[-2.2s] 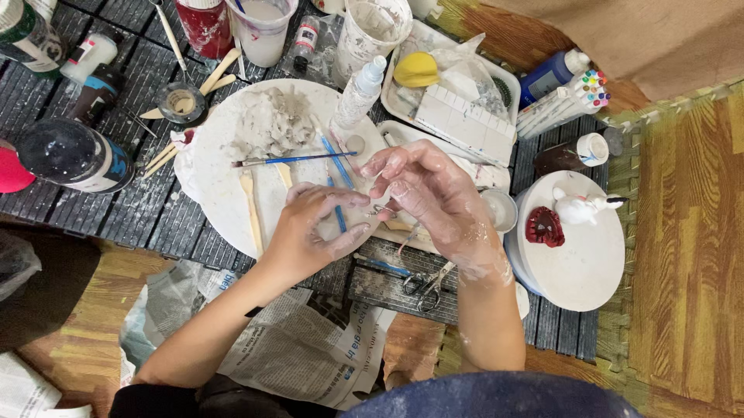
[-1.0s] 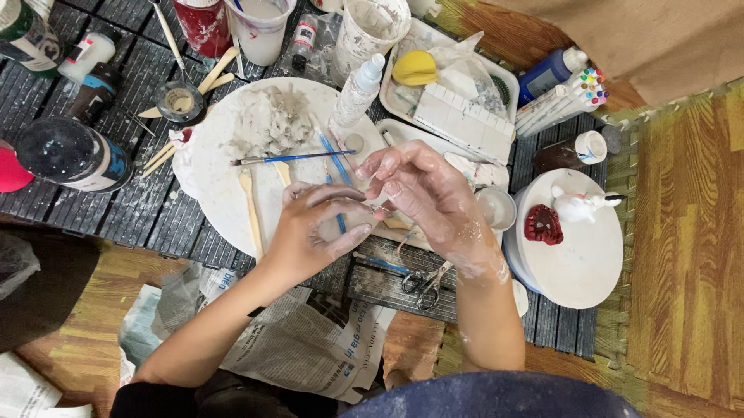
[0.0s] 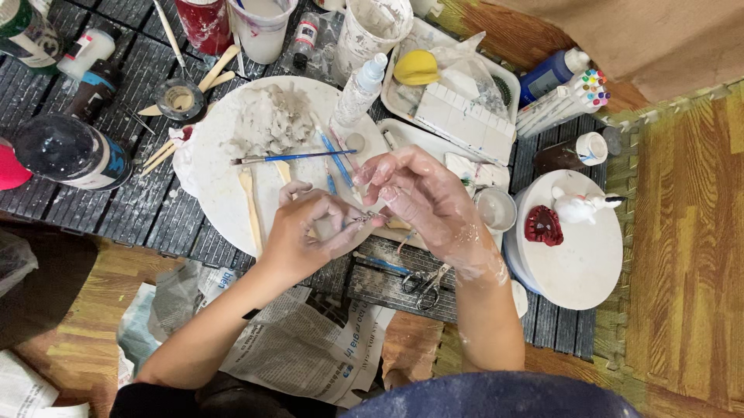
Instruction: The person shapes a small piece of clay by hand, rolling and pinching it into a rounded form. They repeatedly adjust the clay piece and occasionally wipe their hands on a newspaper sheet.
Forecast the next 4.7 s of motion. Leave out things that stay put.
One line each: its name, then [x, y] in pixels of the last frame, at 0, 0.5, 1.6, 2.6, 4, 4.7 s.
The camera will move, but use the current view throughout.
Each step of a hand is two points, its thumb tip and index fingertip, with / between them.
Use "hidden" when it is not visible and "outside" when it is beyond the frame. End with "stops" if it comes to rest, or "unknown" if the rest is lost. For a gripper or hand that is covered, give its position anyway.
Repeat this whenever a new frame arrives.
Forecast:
small thin wire piece with clay: [367, 216] [337, 222] [342, 232] [350, 248] [357, 269] [362, 272]
left hand: [355, 232]/[336, 225] [324, 227]/[317, 233] [331, 238]/[324, 238] [338, 264]/[340, 256] [354, 278]/[342, 253] [360, 283]/[347, 257]
right hand: [389, 194]/[381, 182] [336, 235]/[334, 212] [347, 240]/[347, 231] [358, 253]/[355, 247] [362, 275]/[359, 270] [365, 275]/[366, 270]

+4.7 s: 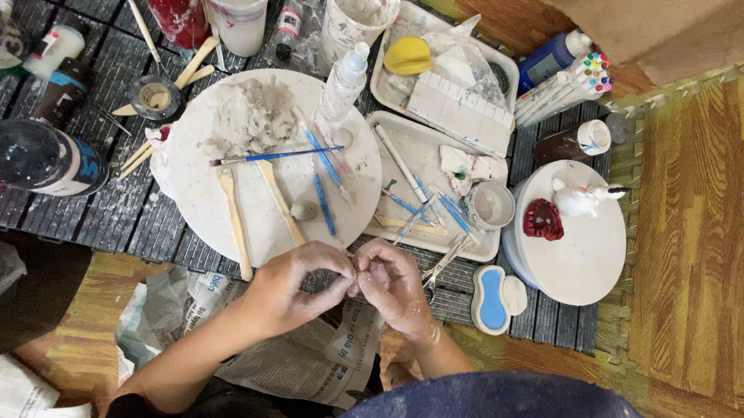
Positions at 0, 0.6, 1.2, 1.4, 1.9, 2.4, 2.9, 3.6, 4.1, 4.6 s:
small thin wire piece with clay: [356, 274] [349, 276] [353, 286] [355, 286] [355, 283] [346, 266] [345, 237] [328, 226] stops
left hand: [354, 287]/[338, 261] [349, 283]/[328, 261] [352, 297]/[334, 292] [350, 299]/[341, 291] [353, 299]/[352, 281] [343, 278]/[331, 263] [293, 261]/[277, 248] [306, 245]/[304, 223] [320, 242]/[315, 228] [319, 244]/[305, 236]
right hand: [360, 277]/[361, 271] [354, 279]/[353, 269] [360, 288]/[358, 268] [360, 288]/[359, 275] [364, 289]/[362, 274] [353, 271]/[352, 262] [351, 242]/[349, 231] [339, 226]/[337, 221] [340, 233]/[336, 219] [338, 238]/[336, 229]

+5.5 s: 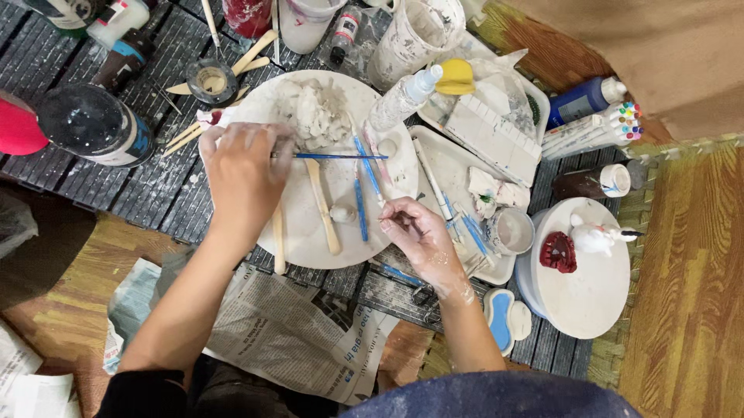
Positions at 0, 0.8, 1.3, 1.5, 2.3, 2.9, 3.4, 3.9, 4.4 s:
small thin wire piece with clay: [379, 219] [378, 223] [374, 230] [367, 238] [361, 245] [359, 244] [361, 252] [362, 251] [364, 244]
left hand: [292, 141]/[285, 131] [305, 122]/[298, 94] [332, 202]/[324, 172] [354, 258]/[348, 215] [355, 261]/[355, 231] [347, 251]/[347, 226] [349, 243]/[344, 216] [358, 253]/[347, 222] [348, 251]/[342, 226]
right hand: [384, 228]/[384, 217] [382, 232]/[382, 221] [380, 237]/[381, 230] [373, 244]/[376, 234] [366, 250]/[365, 241] [365, 251]/[365, 243] [365, 256]/[369, 248] [366, 254]/[370, 246] [371, 252]/[372, 242]

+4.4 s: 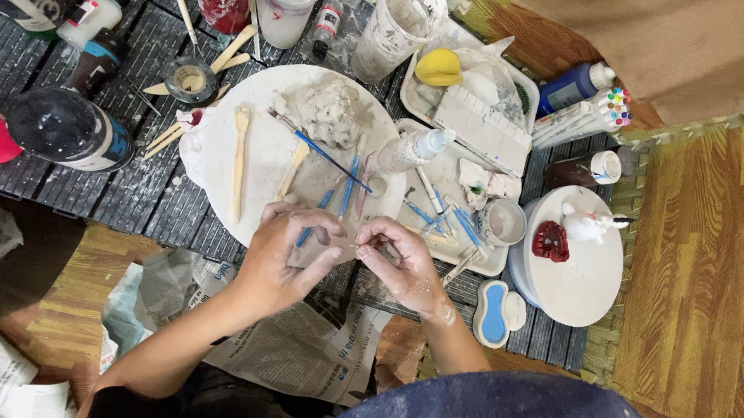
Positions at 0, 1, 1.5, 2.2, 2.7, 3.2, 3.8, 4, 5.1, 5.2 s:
small thin wire piece with clay: [353, 245] [351, 248] [351, 249] hidden hidden [495, 239] [353, 223] [327, 214] [316, 215] [316, 215]
left hand: [336, 254]/[328, 228] [350, 255]/[331, 235] [340, 256]/[332, 248] [352, 309]/[360, 296] [342, 308]/[350, 295] [283, 250]/[272, 240] [309, 243]/[287, 200] [311, 240]/[288, 201] stops
right hand: [361, 253]/[361, 243] [355, 252]/[351, 245] [359, 251]/[356, 247] [490, 223]/[492, 218] [481, 225]/[483, 223] [502, 240]/[499, 234] [359, 232]/[358, 227] [333, 222]/[333, 215] [323, 222]/[319, 210] [322, 221]/[319, 210]

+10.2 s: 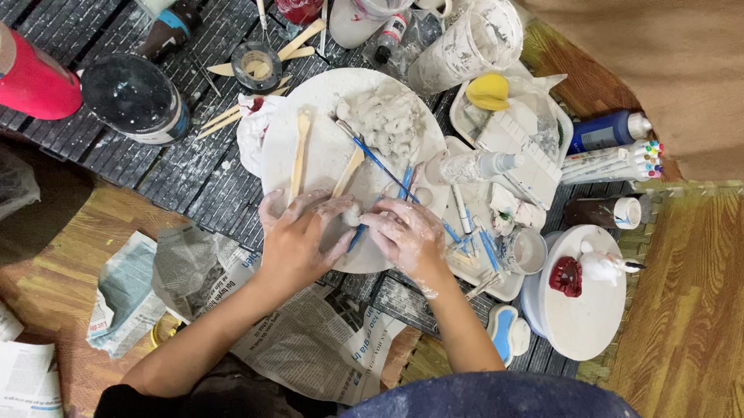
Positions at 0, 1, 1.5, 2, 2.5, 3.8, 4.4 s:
left hand: [352, 234]/[344, 203] [350, 233]/[338, 204] [359, 226]/[345, 194] [362, 231]/[349, 195] [360, 232]/[353, 192] [350, 222]/[347, 197] [329, 216]/[320, 200]
right hand: [370, 223]/[363, 218] [370, 220]/[362, 215] [368, 217]/[372, 200] [367, 212]/[374, 200] [366, 214]/[371, 195] [345, 197]/[351, 175] [351, 234]/[378, 224]

